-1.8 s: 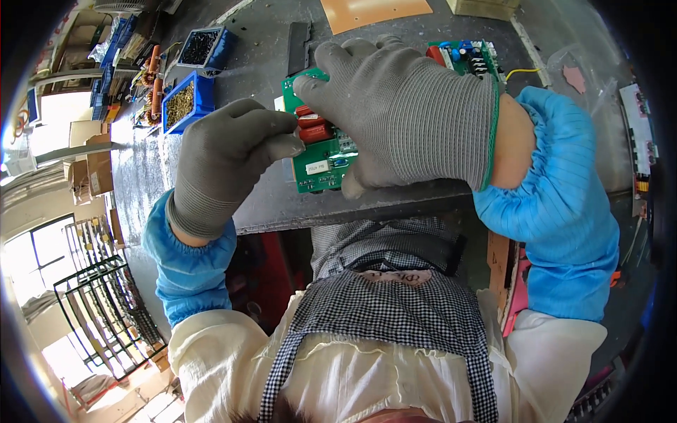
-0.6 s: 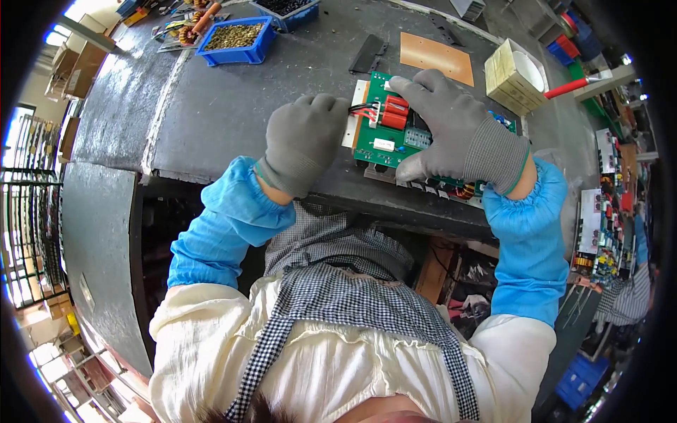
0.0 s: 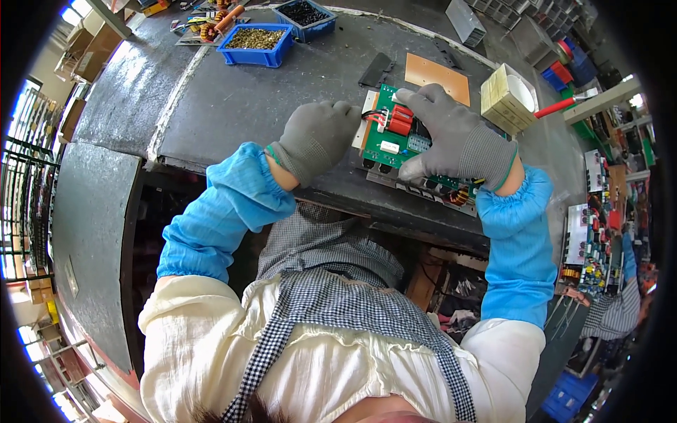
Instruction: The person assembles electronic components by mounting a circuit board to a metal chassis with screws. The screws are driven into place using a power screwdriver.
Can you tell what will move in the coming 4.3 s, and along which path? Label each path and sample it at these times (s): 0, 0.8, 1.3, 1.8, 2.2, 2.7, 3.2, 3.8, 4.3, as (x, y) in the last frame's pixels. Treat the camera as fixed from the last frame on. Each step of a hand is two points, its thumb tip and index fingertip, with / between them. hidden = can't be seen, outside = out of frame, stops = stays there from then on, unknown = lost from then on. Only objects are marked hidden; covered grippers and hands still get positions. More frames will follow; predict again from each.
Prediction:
orange and black power screwdriver: hidden hidden hidden hidden (523, 328) (558, 333) (606, 283) (494, 195) (495, 181)
left hand: (338, 132)/(348, 116) (352, 138)/(362, 106) (274, 46)/(264, 36) (233, 29)/(235, 27) (242, 20)/(238, 20) (217, 32)/(219, 23) (254, 69)/(252, 73) (303, 160)/(326, 178) (316, 167)/(331, 176)
right hand: (410, 173)/(407, 95) (412, 172)/(409, 92) (447, 185)/(445, 86) (572, 252)/(602, 231) (530, 344)/(540, 333) (549, 338)/(558, 343) (617, 300)/(622, 267) (513, 208)/(527, 108) (520, 173)/(517, 124)

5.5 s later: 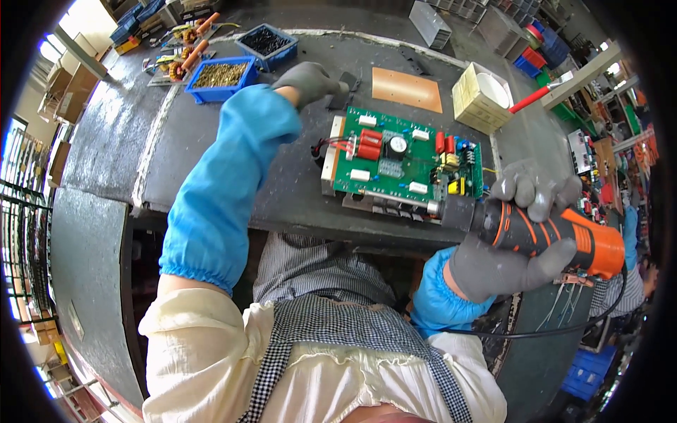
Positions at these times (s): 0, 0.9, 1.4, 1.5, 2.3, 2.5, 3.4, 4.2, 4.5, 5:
orange and black power screwdriver: (529, 231) (531, 251) (539, 240) (536, 235) (493, 91) (479, 82) (328, 51) (436, 46) (447, 69) (471, 74)
black end bracket: (343, 91) (252, 88) (314, 134) (319, 134) (324, 137) (324, 137) (324, 137) (313, 142) stops
small brass screw: hidden (351, 217) (356, 192) (355, 188) (326, 128) (320, 129) (305, 134) hidden hidden hidden
left hand: (344, 91)/(322, 84) (252, 83)/(250, 89) (312, 122)/(311, 129) (316, 121)/(317, 126) (325, 125)/(326, 129) (323, 125)/(326, 127) (325, 126)/(326, 129) (270, 132)/(292, 112) (271, 135)/(297, 117) (301, 156)/(302, 126)
right hand: (569, 264)/(566, 176) (563, 287)/(568, 191) (571, 286)/(589, 175) (570, 284)/(589, 168) (448, 69)/(479, 35) (428, 63)/(437, 47) outside (416, 36)/(366, 1) (440, 48)/outside (497, 49)/(473, 0)

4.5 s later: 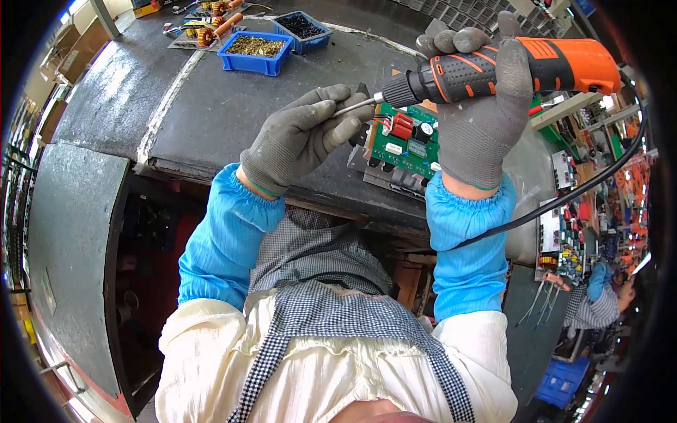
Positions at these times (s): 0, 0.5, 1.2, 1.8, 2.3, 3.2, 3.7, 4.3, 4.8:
orange and black power screwdriver: (497, 72) (504, 79) (502, 86) (510, 97) (507, 99) (497, 97) (414, 71) (390, 69) (595, 223)
small brass screw: hidden (336, 108) (347, 117) (345, 111) (347, 119) (372, 130) (372, 125) hidden hidden
left hand: (322, 100)/(347, 90) (348, 122)/(348, 100) (349, 128)/(345, 114) (354, 126)/(347, 114) (360, 145)/(342, 91) (353, 168)/(379, 89) (349, 174)/(380, 86) (352, 173)/(370, 87) (351, 166)/(335, 91)
right hand: (498, 59)/(506, 27) (527, 67)/(509, 34) (520, 69)/(503, 41) (540, 85)/(521, 56) (530, 83)/(513, 60) (496, 83)/(491, 48) (408, 17)/outside (366, 17)/(376, 17) (600, 230)/(605, 167)

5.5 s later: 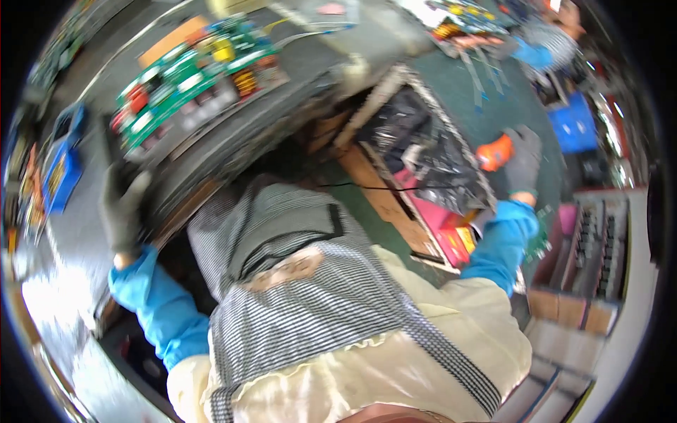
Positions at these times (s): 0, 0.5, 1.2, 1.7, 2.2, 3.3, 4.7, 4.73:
green circuit board assembly on metal chassis: (199, 87) (199, 87) (191, 85) (202, 114) (161, 136) (161, 132) (164, 153) (164, 153)
black end bracket: (114, 135) (114, 135) (109, 134) (118, 104) (176, 42) (187, 50) hidden hidden
left hand: (144, 176)/(134, 162) (148, 171)/(129, 156) (162, 168)/(138, 153) (147, 164)/(140, 133) (75, 140)/(77, 123) (190, 68)/(186, 30) (200, 58)/(191, 27) (198, 59)/(189, 27)
right hand: (513, 147)/(508, 132) (366, 57)/(358, 43) (250, 39)/(247, 40) (293, 121)/(280, 96) (223, 259)/(183, 212) (187, 276)/(148, 231) (193, 110)/(206, 98) (192, 111)/(204, 99)

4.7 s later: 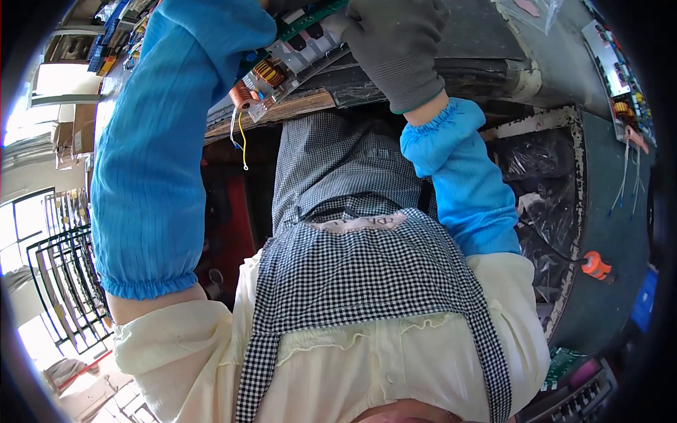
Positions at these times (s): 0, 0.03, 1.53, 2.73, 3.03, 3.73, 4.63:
green circuit board assembly on metal chassis: (296, 48) (297, 48) (293, 28) (329, 28) (373, 21) (607, 105) (585, 37)
left hand: outside outside (184, 7)/outside (231, 1)/outside outside (575, 19)/(564, 26) (549, 1)/outside
right hand: (342, 18)/(362, 13) (341, 19)/(360, 14) (213, 165)/(211, 136) (386, 121)/(363, 80) (414, 116)/(407, 89) (607, 173)/(598, 170) (587, 111)/(597, 99)

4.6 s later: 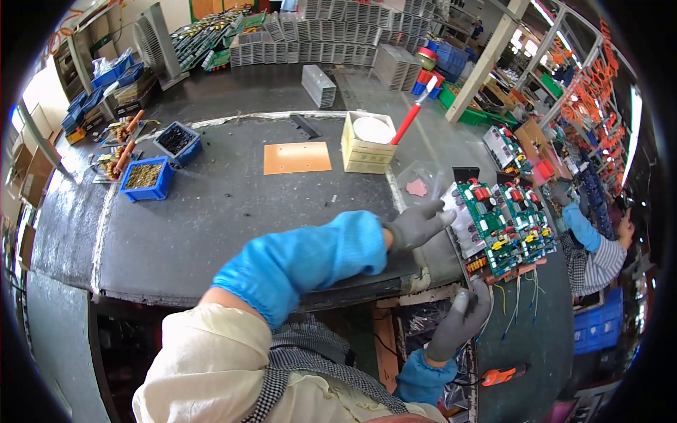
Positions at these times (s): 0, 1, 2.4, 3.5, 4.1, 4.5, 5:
aluminium heat sink: (323, 85) (342, 83) (277, 218) (272, 214) stops
aluminium heat sink: (314, 88) (333, 91) (278, 238) (274, 249) stops
left hand: (453, 215)/(442, 200) (146, 228)/(141, 214) (262, 259)/(230, 228) (259, 258)/(230, 224) (237, 260)/(205, 219) (103, 162)/(103, 145) (110, 167)/(117, 157)
right hand: (467, 296)/(479, 281) (341, 88)/(359, 85) (318, 254)/(338, 209) (305, 258)/(323, 228) (311, 263)/(334, 227) (362, 261)/(377, 239) (355, 260)/(375, 245)

